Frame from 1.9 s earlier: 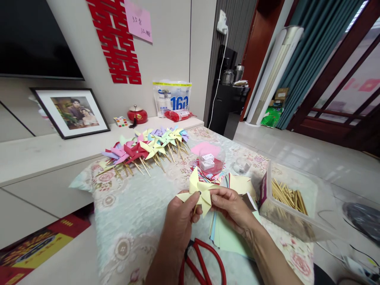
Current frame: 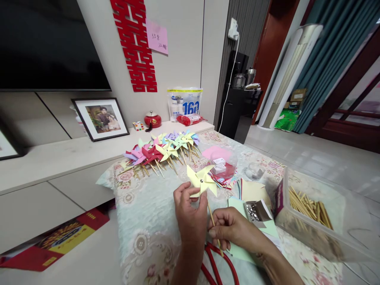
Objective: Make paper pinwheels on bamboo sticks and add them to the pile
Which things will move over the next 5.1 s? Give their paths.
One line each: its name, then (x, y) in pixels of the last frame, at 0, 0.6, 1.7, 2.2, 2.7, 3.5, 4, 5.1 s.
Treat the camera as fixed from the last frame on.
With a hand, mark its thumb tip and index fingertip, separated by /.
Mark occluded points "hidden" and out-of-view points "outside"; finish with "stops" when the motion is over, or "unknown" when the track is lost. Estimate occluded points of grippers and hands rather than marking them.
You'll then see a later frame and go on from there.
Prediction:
yellow paper pinwheel on a bamboo stick: (202, 181) (201, 180) (202, 184) (200, 185) (201, 184) (199, 188) (198, 188) (195, 196)
left hand: (202, 192)/(199, 191) (201, 191)/(200, 191) (195, 195)/(196, 191) (194, 193)/(195, 193) (197, 191)/(194, 188) (186, 191)/(193, 178) (189, 190)/(191, 180) (187, 192)/(190, 182)
right hand: (206, 235)/(212, 233) (207, 231)/(212, 232) (229, 203)/(232, 215) (226, 206)/(230, 217) (225, 204)/(231, 216) (222, 209)/(230, 222) (223, 207)/(228, 219) (222, 210)/(226, 221)

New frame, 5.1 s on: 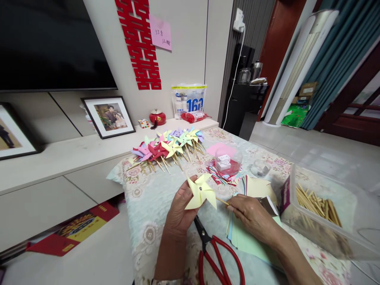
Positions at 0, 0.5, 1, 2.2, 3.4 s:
yellow paper pinwheel on a bamboo stick: (201, 191) (200, 189) (200, 189) (195, 166) (158, 154)
left hand: (193, 187)/(195, 178) (194, 185)/(196, 178) (194, 186)/(195, 179) (207, 184)/(209, 186) (173, 187)/(170, 184)
right hand: (227, 205)/(231, 216) (227, 206)/(231, 216) (226, 205)/(230, 216) (214, 203)/(218, 210) (171, 179)/(171, 182)

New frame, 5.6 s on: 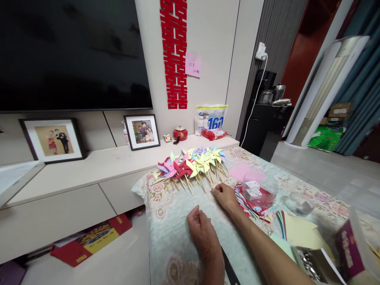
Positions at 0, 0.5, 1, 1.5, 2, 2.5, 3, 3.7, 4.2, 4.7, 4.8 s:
right hand: (215, 190)/(216, 192) (247, 259)/(238, 250) (312, 221)/(306, 221) (300, 216)/(287, 210) (297, 218)/(286, 213) (290, 215)/(289, 214) (288, 212)/(285, 211) (292, 215)/(287, 215) (293, 209)/(288, 210) (296, 215)/(287, 214) (296, 215)/(288, 215)

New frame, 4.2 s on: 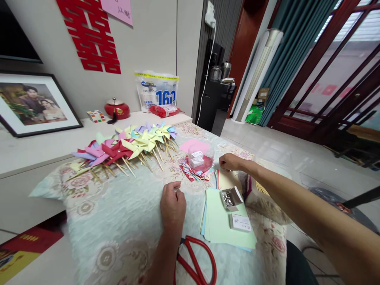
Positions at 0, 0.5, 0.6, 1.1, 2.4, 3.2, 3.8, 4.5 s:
pale yellow square paper sheet: (228, 180) (228, 180) (228, 180) (228, 180) (228, 177) (192, 178) (189, 183) (192, 185)
left hand: (176, 192)/(179, 185) (176, 192)/(180, 185) (177, 192)/(180, 185) (177, 192)/(180, 185) (177, 192)/(181, 185) (180, 184)/(187, 173) (190, 185)/(187, 175) (198, 189)/(194, 184)
right hand: (224, 167)/(221, 169) (225, 170)/(220, 172) (225, 170)/(220, 172) (226, 168)/(223, 171) (231, 169)/(226, 171) (203, 174)/(205, 178) (206, 181)/(205, 180) (201, 184)/(201, 189)

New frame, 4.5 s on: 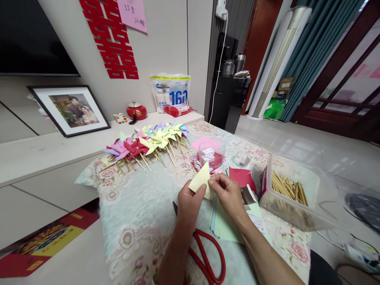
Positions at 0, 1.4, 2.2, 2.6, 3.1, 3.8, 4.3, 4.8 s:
pale yellow square paper sheet: (201, 180) (201, 185) (203, 196) (202, 196) (200, 192) (201, 190) stops
left hand: (207, 184)/(203, 180) (204, 183)/(200, 183) (201, 191)/(201, 187) (196, 194)/(203, 189) (196, 187)/(191, 175) (198, 189)/(193, 174) (206, 193)/(197, 177) (204, 190)/(195, 179)
right hand: (210, 180)/(211, 185) (205, 185)/(208, 187) (205, 191)/(205, 185) (205, 187)/(204, 183) (207, 189)/(206, 180) (206, 186)/(206, 180) (209, 183)/(208, 178) (206, 184)/(205, 180)

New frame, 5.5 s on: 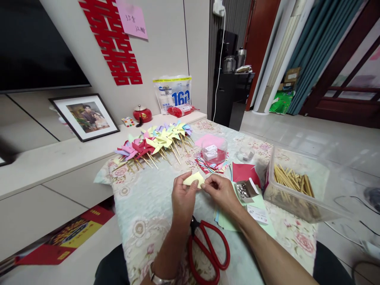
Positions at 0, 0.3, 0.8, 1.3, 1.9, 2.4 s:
left hand: (197, 180)/(191, 173) (196, 178)/(189, 171) (200, 179)/(197, 180) (199, 179)/(195, 183) (202, 180)/(198, 182) (189, 179)/(186, 183)
right hand: (202, 185)/(205, 189) (204, 184)/(208, 188) (203, 187)/(207, 190) (200, 188)/(204, 185) (202, 183)/(207, 189) (202, 203)/(202, 208)

